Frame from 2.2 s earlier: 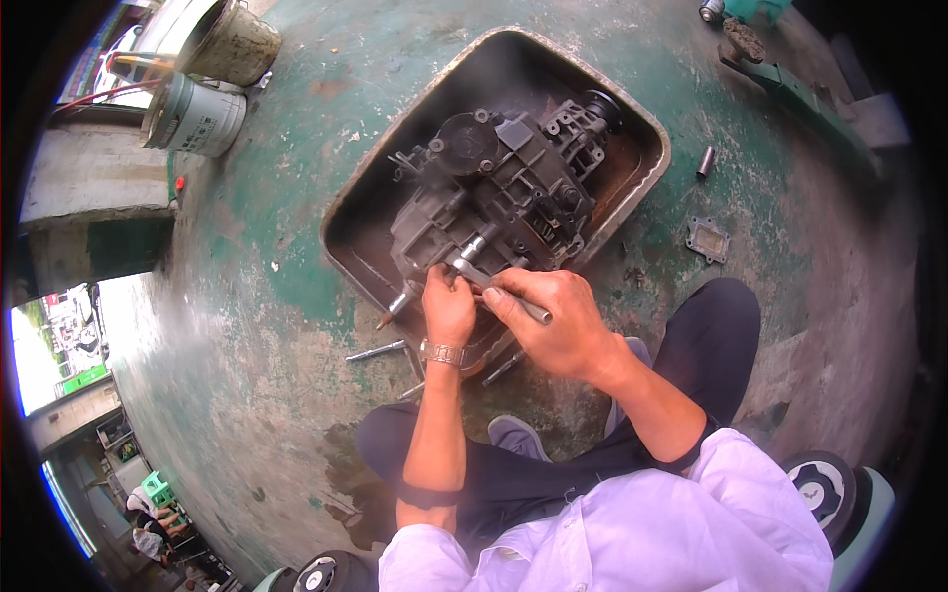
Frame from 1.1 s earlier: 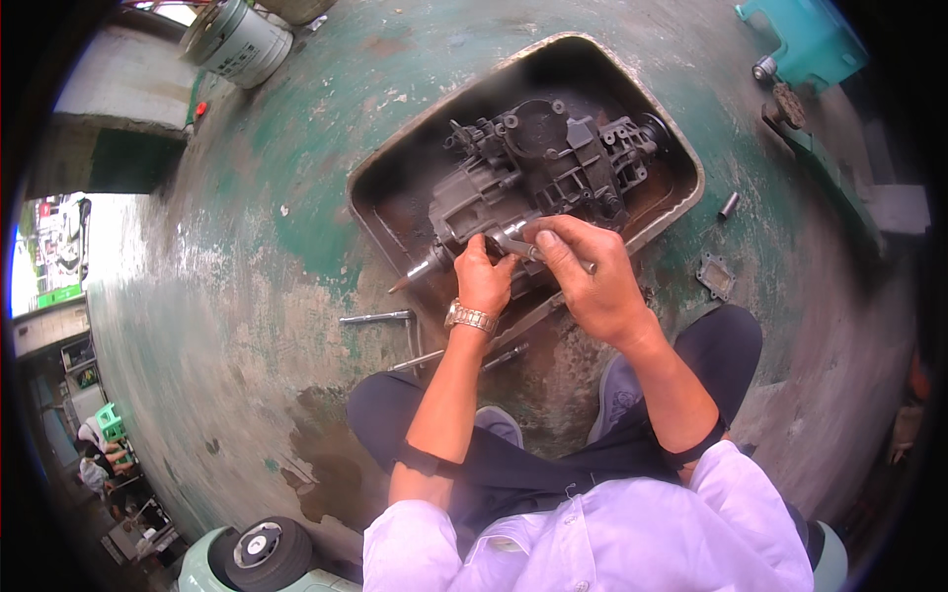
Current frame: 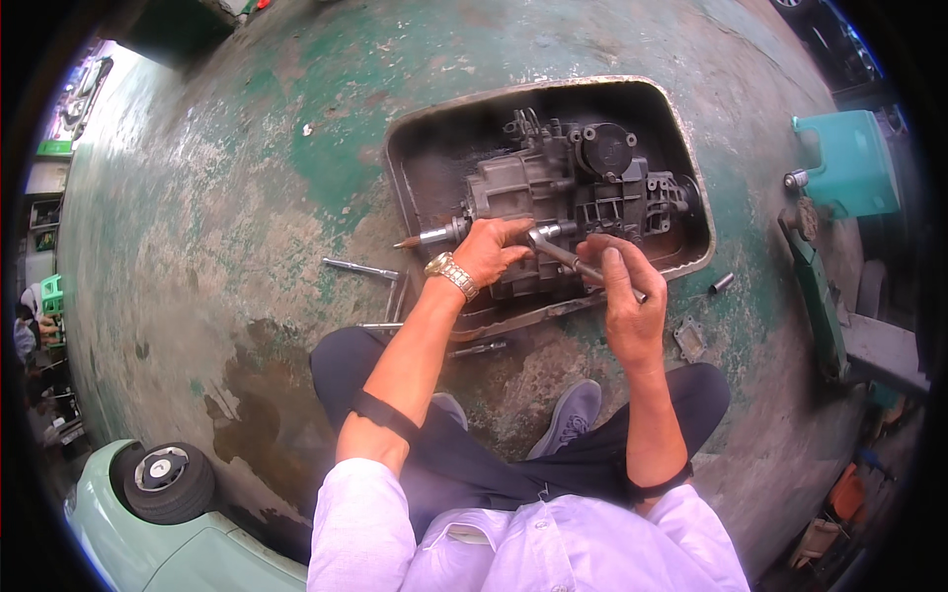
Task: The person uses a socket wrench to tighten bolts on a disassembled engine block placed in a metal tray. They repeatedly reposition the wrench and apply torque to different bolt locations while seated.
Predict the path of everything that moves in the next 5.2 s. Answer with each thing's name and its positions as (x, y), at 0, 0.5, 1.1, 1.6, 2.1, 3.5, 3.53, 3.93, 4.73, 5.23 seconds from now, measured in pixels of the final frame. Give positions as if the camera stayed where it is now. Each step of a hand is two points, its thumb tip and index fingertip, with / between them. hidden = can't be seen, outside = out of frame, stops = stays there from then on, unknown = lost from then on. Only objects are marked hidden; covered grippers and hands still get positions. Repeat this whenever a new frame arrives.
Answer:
chrome ratchet wrench with socket: (578, 265) (577, 267) (579, 245) (570, 187) (533, 162) (548, 299) (547, 300) (536, 296) (530, 179) (546, 306)
left hand: (527, 255)/(532, 223) (526, 245)/(529, 225) (535, 253)/(520, 226) (534, 246)/(518, 228) (540, 239)/(513, 222) (525, 266)/(521, 227) (524, 265)/(521, 227) (514, 257)/(520, 221) (522, 254)/(517, 215) (511, 257)/(520, 224)
right hand: (609, 253)/(592, 242) (610, 254)/(591, 245) (604, 212)/(592, 195) (571, 113)/(559, 112) (502, 116)/(513, 135) (575, 333)/(562, 339) (570, 334)/(556, 345) (534, 345)/(529, 350) (516, 116)/(527, 124) (566, 367)/(569, 361)

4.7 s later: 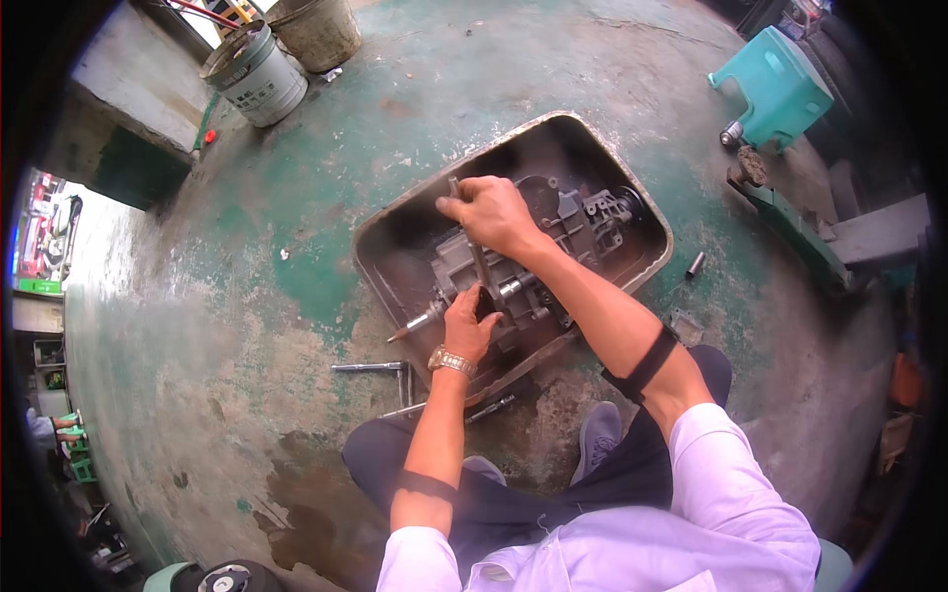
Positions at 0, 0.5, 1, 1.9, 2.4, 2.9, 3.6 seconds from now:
chrome ratchet wrench with socket: (477, 252) (536, 351) (534, 349) (533, 313) (504, 345) (532, 346) (468, 253)
right hand: (447, 203)/(460, 205) (571, 398)/(574, 391) (567, 398)/(571, 387) (550, 325)/(557, 323) (513, 387)/(520, 386) (556, 390)/(556, 376) (438, 217)/(454, 218)

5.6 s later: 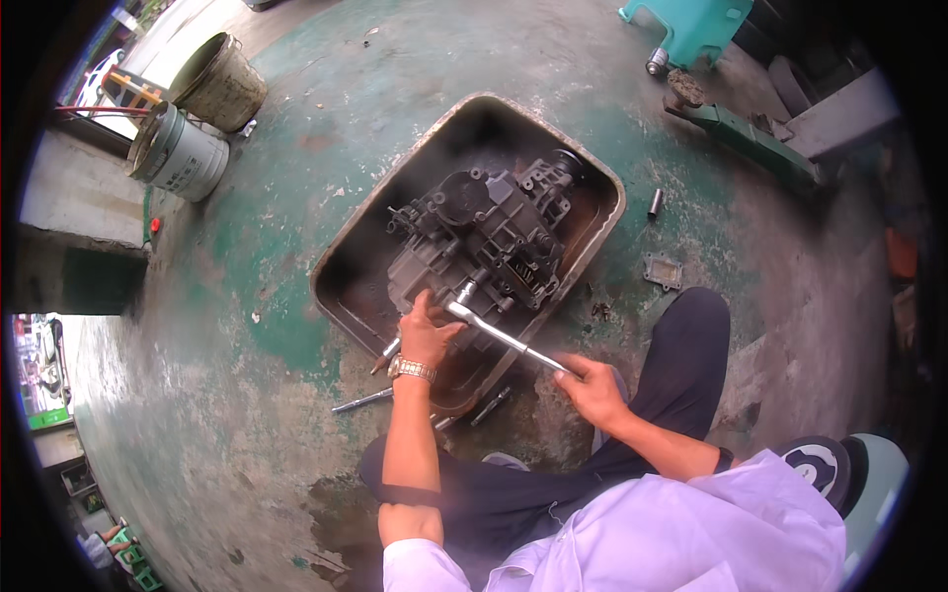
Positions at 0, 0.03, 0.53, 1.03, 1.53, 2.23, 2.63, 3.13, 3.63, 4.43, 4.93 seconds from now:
chrome ratchet wrench with socket: (511, 342) (511, 344) (498, 338) (439, 280) (491, 314) (505, 343) (458, 276) (491, 325) (495, 333) (425, 265) (506, 339)
left hand: (457, 324)/(431, 291) (457, 325)/(431, 292) (458, 324)/(430, 292) (438, 308)/(426, 292) (454, 318)/(433, 296) (476, 317)/(442, 290) (473, 310)/(442, 289) (471, 324)/(445, 290) (461, 329)/(441, 292) (448, 308)/(434, 290) (453, 324)/(439, 295)
right hand: (546, 369)/(542, 357) (547, 374)/(544, 363) (529, 374)/(536, 368) (396, 263)/(412, 254) (517, 335)/(513, 323) (531, 390)/(535, 372) (440, 251)/(452, 255) (504, 335)/(508, 326) (520, 364)/(527, 360) (385, 217)/(409, 219) (553, 372)/(550, 360)

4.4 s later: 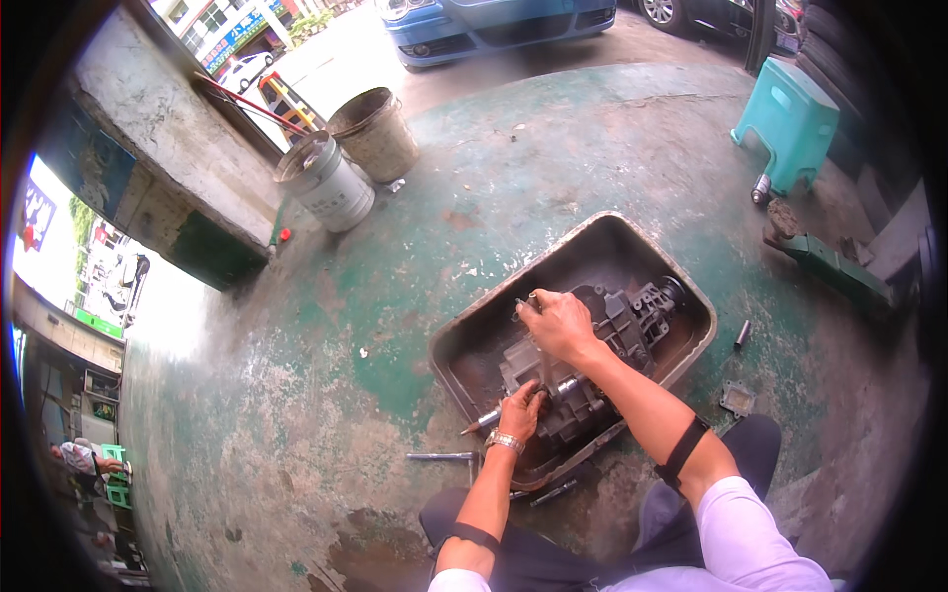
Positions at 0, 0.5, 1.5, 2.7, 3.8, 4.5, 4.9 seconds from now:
chrome ratchet wrench with socket: (542, 355) (589, 433) (550, 356) (580, 435) (593, 436) (578, 428) (543, 367)
right hand: (521, 308)/(538, 314) (620, 470)/(620, 460) (537, 318)/(552, 321) (599, 478)/(603, 464) (620, 468)/(619, 457) (591, 469)/(596, 443) (506, 335)/(528, 341)

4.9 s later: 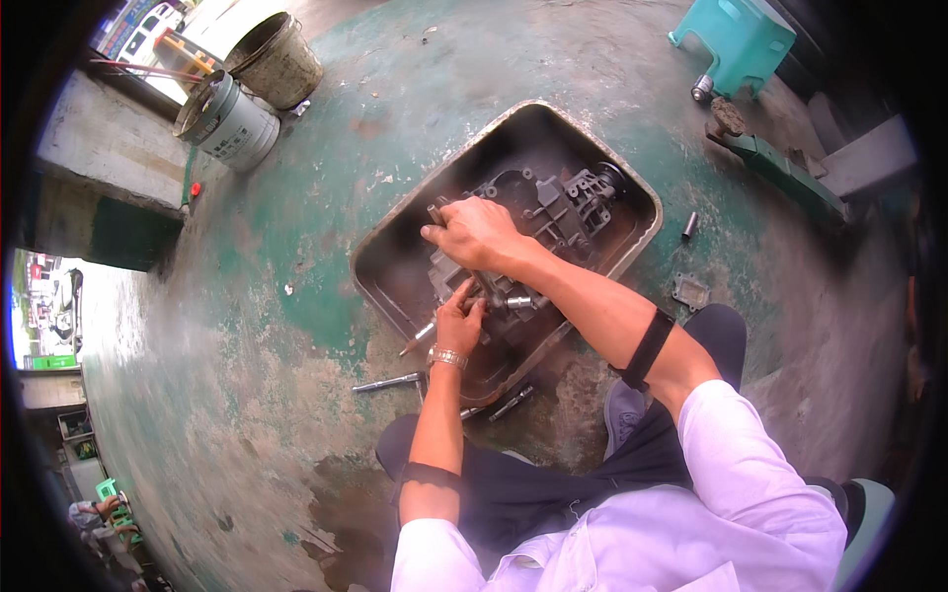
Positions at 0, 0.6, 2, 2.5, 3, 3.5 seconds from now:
chrome ratchet wrench with socket: (474, 266) (567, 290) (528, 332) (528, 327) (529, 337) (519, 325)
left hand: (481, 297)/(474, 275) (505, 295)/(497, 279) (489, 294)/(486, 306) (483, 295)/(487, 302) (489, 300)/(475, 301) (489, 295)/(487, 303)
right hand: (426, 235)/(452, 239) (557, 274)/(572, 277) (558, 366)/(552, 358) (564, 355)/(555, 346) (558, 373)/(550, 355) (542, 357)/(541, 346)

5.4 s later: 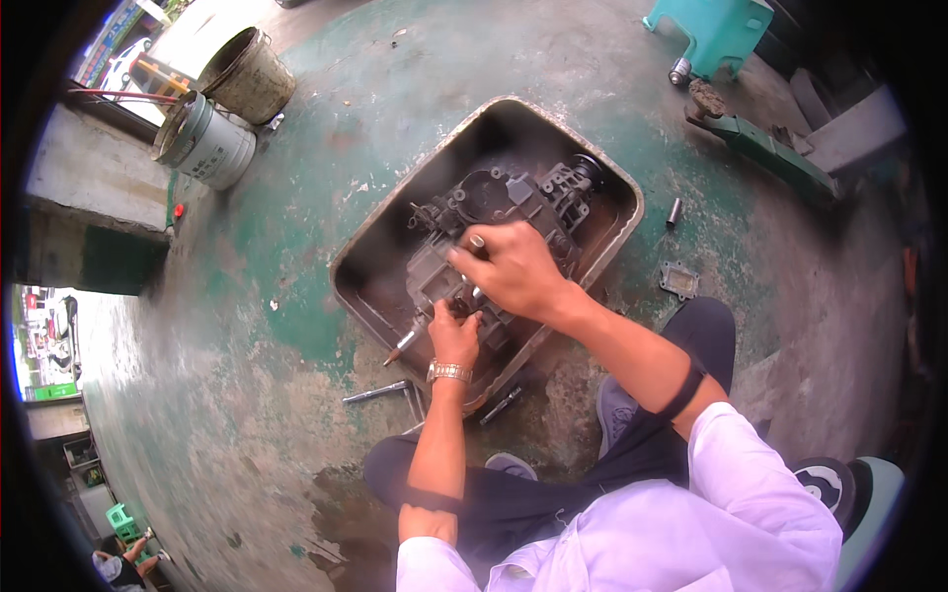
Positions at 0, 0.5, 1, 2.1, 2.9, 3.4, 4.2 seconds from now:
chrome ratchet wrench with socket: (467, 281) (514, 343) (508, 348) (507, 346) (454, 269) (511, 338) (509, 342)
right hand: (455, 254)/(474, 258) (541, 372)/(545, 365) (541, 398)/(543, 374) (536, 380)/(543, 380) (429, 230)/(448, 235) (547, 371)/(545, 352) (536, 388)/(536, 362)

